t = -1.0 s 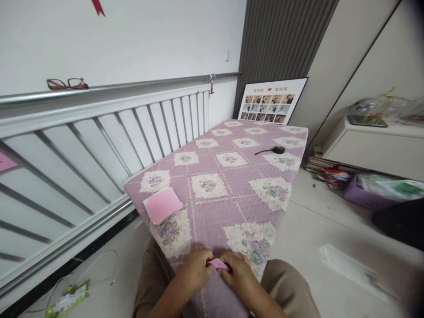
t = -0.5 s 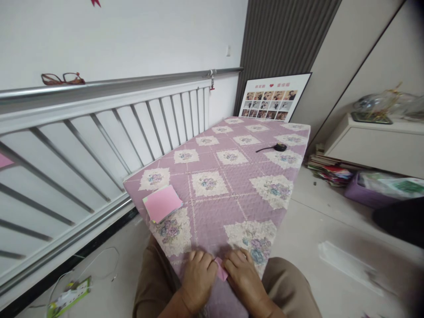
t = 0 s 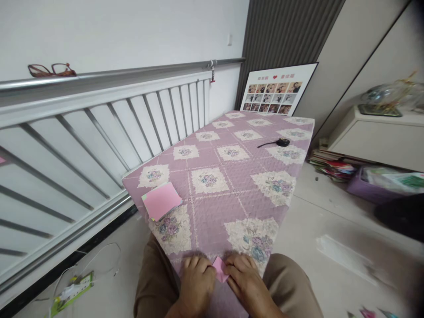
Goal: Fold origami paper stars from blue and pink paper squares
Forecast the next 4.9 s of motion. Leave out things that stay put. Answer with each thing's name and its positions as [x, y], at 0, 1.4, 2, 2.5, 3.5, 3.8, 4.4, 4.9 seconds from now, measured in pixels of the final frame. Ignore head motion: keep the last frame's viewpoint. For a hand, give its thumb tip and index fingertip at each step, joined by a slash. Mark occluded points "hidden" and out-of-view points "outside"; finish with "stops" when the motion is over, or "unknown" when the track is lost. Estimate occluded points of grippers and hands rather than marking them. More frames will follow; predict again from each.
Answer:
left hand: [213, 271]/[213, 276] [209, 264]/[210, 266] [209, 263]/[209, 266] [213, 264]/[218, 262] stops
right hand: [226, 274]/[223, 272] [227, 261]/[229, 268] [226, 261]/[229, 268] [226, 263]/[230, 267] [218, 289]/[218, 269] [215, 287]/[216, 270] [233, 286]/[226, 270] [213, 291]/[214, 269]

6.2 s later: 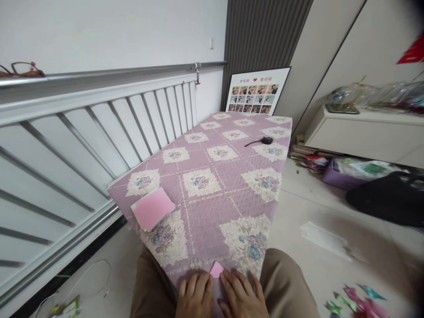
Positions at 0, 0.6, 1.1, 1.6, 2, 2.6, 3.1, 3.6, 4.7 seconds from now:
small folded pink paper: [217, 270] [215, 271] [215, 271] [215, 270] [214, 269] [212, 265] [211, 291] [211, 315] [208, 300]
left hand: [205, 291]/[212, 278] [205, 291]/[211, 277] [207, 279]/[212, 275] [208, 276]/[213, 273] [207, 272]/[214, 269] [211, 268]/[211, 269] [207, 292]/[204, 294] [201, 317]/[204, 312] [198, 300]/[199, 305]
right hand: [226, 294]/[220, 275] [231, 291]/[222, 273] [225, 274]/[221, 273] [222, 276]/[217, 270] [220, 272]/[217, 271] [215, 269]/[219, 280] [213, 285]/[215, 290] [209, 306]/[210, 311] [215, 304]/[207, 311]

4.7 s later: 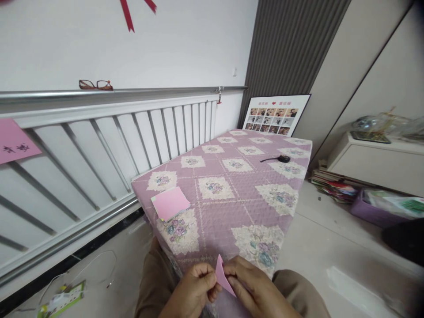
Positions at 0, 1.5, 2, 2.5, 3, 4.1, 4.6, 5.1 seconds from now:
left hand: [215, 273]/[213, 283] [229, 280]/[222, 279] [231, 274]/[222, 257] [231, 279]/[224, 284] [232, 283]/[227, 290] [228, 279]/[226, 285] [223, 269]/[220, 279] [229, 278]/[226, 285]
right hand: [230, 279]/[222, 283] [231, 275]/[235, 288] [232, 272]/[240, 282] [234, 271]/[234, 266] [233, 267]/[236, 277] [229, 264]/[234, 280] [228, 270]/[231, 285] [230, 269]/[233, 282]

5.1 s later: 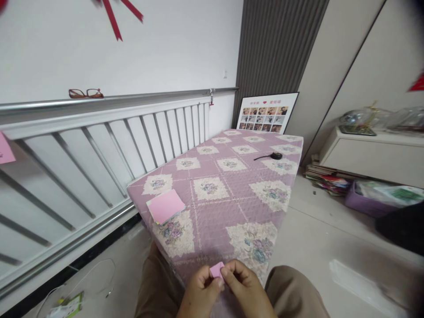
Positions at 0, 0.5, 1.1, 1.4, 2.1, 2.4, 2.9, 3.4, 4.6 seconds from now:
small folded pink paper: [217, 271] [217, 277] [220, 281] [221, 278] [224, 275] [223, 277] [222, 274] stops
left hand: [221, 276]/[219, 283] [222, 283]/[216, 289] [223, 279]/[217, 287] [219, 275]/[220, 279] [223, 265]/[229, 267] [220, 264]/[226, 263] [215, 278]/[222, 276] [218, 276]/[222, 276] [216, 271]/[220, 275]
right hand: [221, 266]/[224, 280] [220, 265]/[224, 279] [220, 266]/[220, 276] [224, 269]/[229, 280] [234, 276]/[227, 274] [232, 279]/[221, 273] [229, 279]/[219, 269] [227, 276]/[221, 271] [225, 275]/[221, 272]

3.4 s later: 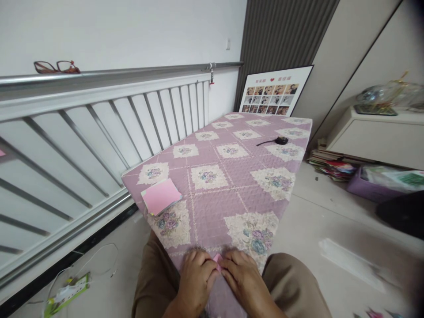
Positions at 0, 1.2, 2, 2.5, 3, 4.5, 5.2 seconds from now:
left hand: [215, 268]/[218, 268] [213, 264]/[217, 267] [212, 261]/[214, 264] [211, 257]/[212, 265] [211, 256]/[209, 263] [210, 259]/[208, 259] [210, 259]/[208, 258]
right hand: [224, 269]/[217, 263] [222, 267]/[218, 265] [222, 263]/[224, 267] [222, 259]/[225, 266] [222, 257]/[226, 264] [220, 254]/[225, 253] [227, 261]/[229, 256]

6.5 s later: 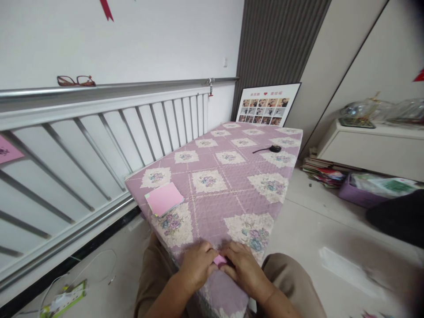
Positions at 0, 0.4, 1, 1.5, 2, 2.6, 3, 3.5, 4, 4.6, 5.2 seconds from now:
small folded pink paper: [219, 260] [219, 257] [220, 249] [221, 265] [222, 269] [221, 270] [220, 268] [220, 268] [218, 265] stops
left hand: [216, 267]/[217, 258] [219, 259]/[219, 256] [216, 250]/[218, 251] [219, 260]/[218, 256] [220, 260]/[223, 258] [219, 258]/[224, 257] [214, 263]/[218, 264] [216, 272]/[215, 273] [217, 272]/[215, 274] [212, 268]/[216, 272] [212, 261]/[213, 269]
right hand: [222, 265]/[220, 258] [224, 259]/[221, 258] [219, 250]/[219, 260] [222, 254]/[224, 260] [231, 263]/[226, 267] [228, 269]/[219, 266] [229, 270]/[219, 266] [228, 274]/[219, 267] [221, 268]/[216, 264] [222, 265]/[224, 269] [223, 259]/[225, 265]

